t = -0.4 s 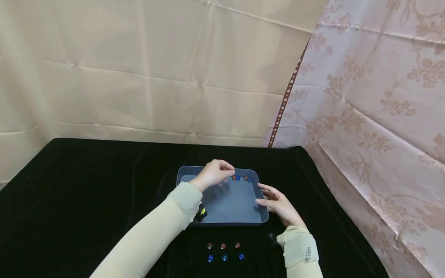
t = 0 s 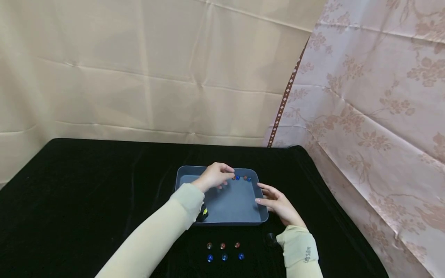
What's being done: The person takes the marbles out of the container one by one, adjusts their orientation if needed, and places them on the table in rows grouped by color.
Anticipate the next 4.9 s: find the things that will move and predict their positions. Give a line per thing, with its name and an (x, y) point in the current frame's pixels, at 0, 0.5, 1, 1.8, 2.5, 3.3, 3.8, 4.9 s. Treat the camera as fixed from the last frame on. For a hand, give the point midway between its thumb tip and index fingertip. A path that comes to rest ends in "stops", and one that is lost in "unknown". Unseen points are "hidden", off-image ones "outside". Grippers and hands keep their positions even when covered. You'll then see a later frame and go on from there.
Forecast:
left hand: (235, 174) (236, 178) (235, 179) (236, 182) (238, 183) (238, 185) (239, 180) (242, 176)

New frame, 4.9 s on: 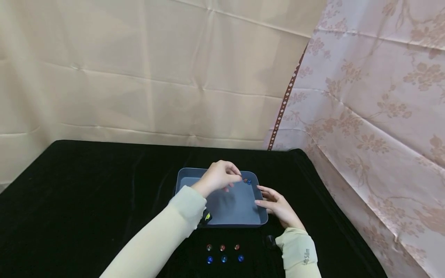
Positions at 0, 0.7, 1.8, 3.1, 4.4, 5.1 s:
red glass marble: hidden (233, 190) (211, 234) (197, 244) hidden (197, 247)
left hand: (242, 178) (237, 192) (214, 237) (200, 248) stops

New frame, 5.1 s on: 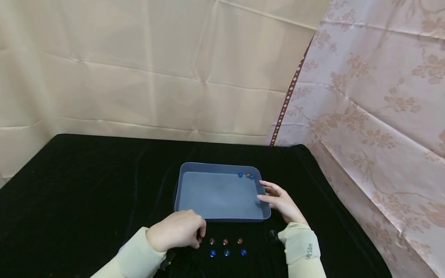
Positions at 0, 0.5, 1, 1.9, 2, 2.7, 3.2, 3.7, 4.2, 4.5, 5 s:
left hand: (201, 244) (207, 240) (215, 227) (229, 184) (231, 180) (240, 166) (239, 169) (240, 170) (244, 173) (245, 176) (244, 178)

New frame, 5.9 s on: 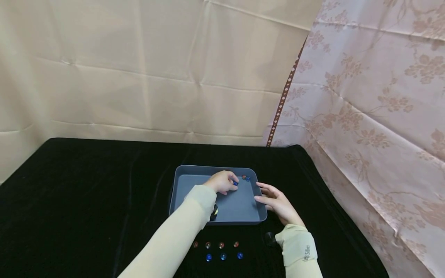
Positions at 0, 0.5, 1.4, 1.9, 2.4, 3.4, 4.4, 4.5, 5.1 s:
blue glass marble: (235, 183) (234, 185) hidden hidden hidden (235, 186) (206, 216) (204, 221) (199, 236)
left hand: (239, 186) (238, 188) (239, 190) (241, 188) (247, 180) (240, 187) (212, 217) (211, 222) (205, 238)

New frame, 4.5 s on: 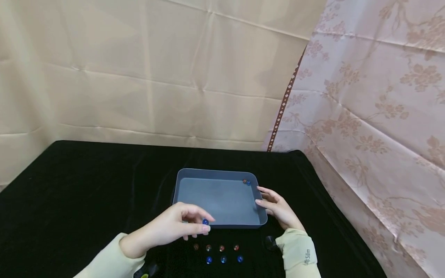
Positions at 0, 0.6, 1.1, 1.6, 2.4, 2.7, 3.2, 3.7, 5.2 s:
blue glass marble: (205, 222) (200, 237) (197, 246) (196, 255) (195, 259) stops
left hand: (212, 224) (206, 239) (202, 250) (201, 258) (200, 263) stops

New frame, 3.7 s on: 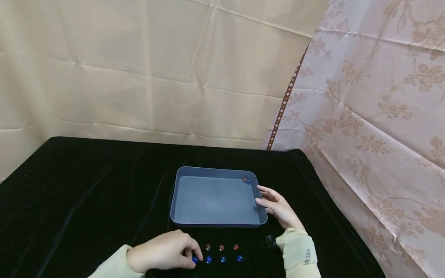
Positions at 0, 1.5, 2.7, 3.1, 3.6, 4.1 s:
left hand: (200, 264) (201, 262) (205, 229) (202, 218) (209, 204) (230, 179)

